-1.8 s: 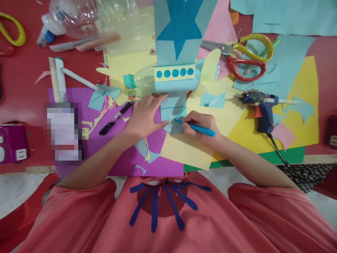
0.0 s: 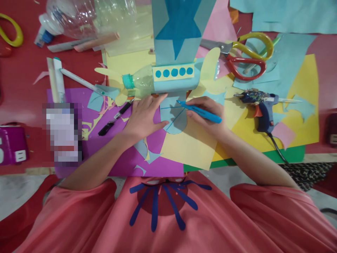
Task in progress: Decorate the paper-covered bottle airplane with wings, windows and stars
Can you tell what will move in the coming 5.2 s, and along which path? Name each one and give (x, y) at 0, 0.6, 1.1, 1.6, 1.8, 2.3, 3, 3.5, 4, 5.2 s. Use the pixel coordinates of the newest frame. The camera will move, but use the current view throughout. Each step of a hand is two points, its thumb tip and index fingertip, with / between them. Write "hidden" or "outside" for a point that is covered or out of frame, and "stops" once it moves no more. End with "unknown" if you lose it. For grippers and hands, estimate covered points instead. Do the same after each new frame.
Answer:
blue marker: (200, 111) (193, 107) (193, 107) (191, 110) (191, 111) (190, 114) (189, 120) (189, 125) (189, 129) (193, 105)
left hand: (164, 120)/(165, 97) (164, 120)/(165, 96) (163, 120)/(165, 97) (164, 120)/(166, 97) (164, 121)/(165, 97) (164, 121)/(166, 96) (160, 114)/(166, 96) stops
right hand: (186, 114)/(184, 108) (184, 110)/(178, 101) (183, 111)/(177, 101) (182, 112)/(174, 105) (181, 113)/(174, 108) (181, 116)/(173, 113) (180, 121)/(171, 120) (178, 128)/(170, 129) (179, 133)/(172, 135) (185, 107)/(180, 101)

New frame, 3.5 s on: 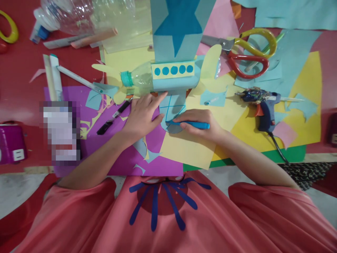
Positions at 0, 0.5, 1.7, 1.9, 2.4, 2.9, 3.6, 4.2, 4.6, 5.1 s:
blue marker: (189, 124) (188, 129) (193, 104) (194, 104) (198, 109) (202, 111) (206, 116) (206, 117) (209, 111) (182, 114)
right hand: (178, 127)/(170, 128) (178, 133)/(172, 134) (184, 105)/(180, 100) (184, 106)/(180, 102) (187, 109)/(182, 108) (192, 110)/(189, 114) (196, 114)/(197, 122) (196, 116)/(198, 125) (198, 107)/(197, 115) (174, 119)/(169, 112)

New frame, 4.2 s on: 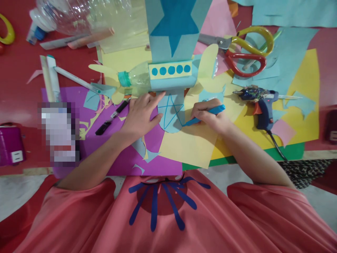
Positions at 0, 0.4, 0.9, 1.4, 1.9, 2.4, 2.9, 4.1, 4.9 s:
blue marker: (204, 116) (207, 110) (180, 113) (179, 113) (181, 115) (191, 117) (200, 118) (209, 115) (202, 113)
right hand: (194, 115)/(196, 124) (196, 106)/(195, 114) (172, 119)/(168, 112) (171, 118)/(166, 113) (173, 118)/(168, 116) (181, 118)/(178, 121) (192, 118)/(193, 124) (199, 112)/(199, 120) (181, 113)/(178, 113)

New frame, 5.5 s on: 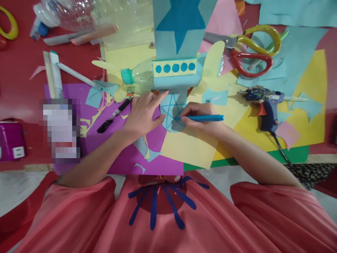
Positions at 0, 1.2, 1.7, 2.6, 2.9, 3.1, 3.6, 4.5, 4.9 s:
blue marker: (201, 118) (201, 114) (202, 113) (202, 112) (205, 110) (202, 111) stops
right hand: (180, 119)/(183, 122) (178, 113)/(188, 119) (180, 113)/(189, 119) (181, 116)/(191, 120) (182, 110)/(191, 116) (180, 112)/(189, 116) (182, 116)/(193, 120) (180, 111)/(190, 116) (182, 116)/(191, 119)

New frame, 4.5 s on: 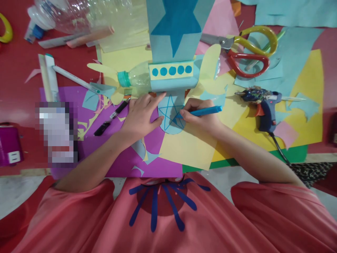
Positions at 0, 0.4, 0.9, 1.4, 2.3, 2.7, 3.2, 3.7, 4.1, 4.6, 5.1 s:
right hand: (178, 113)/(187, 117) (180, 117)/(189, 121) (179, 116)/(189, 120) (178, 117)/(189, 121) (179, 116)/(191, 120) (184, 120)/(194, 122) (178, 112)/(188, 116) (178, 114)/(190, 118) (180, 117)/(191, 120) (183, 120)/(194, 122) (181, 112)/(190, 116)

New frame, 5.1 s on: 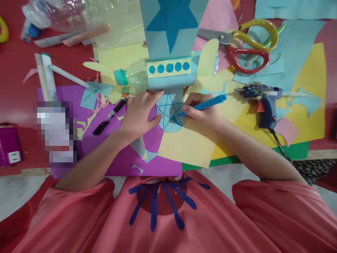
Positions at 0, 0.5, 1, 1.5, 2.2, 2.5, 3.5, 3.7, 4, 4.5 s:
right hand: (179, 109)/(188, 114) (177, 110)/(186, 115) (179, 115)/(189, 118) (182, 117)/(192, 120) (176, 107)/(185, 112) (177, 110)/(187, 115) (181, 115)/(192, 118) (178, 108)/(188, 113) (176, 107)/(186, 113) (178, 113)/(190, 117)

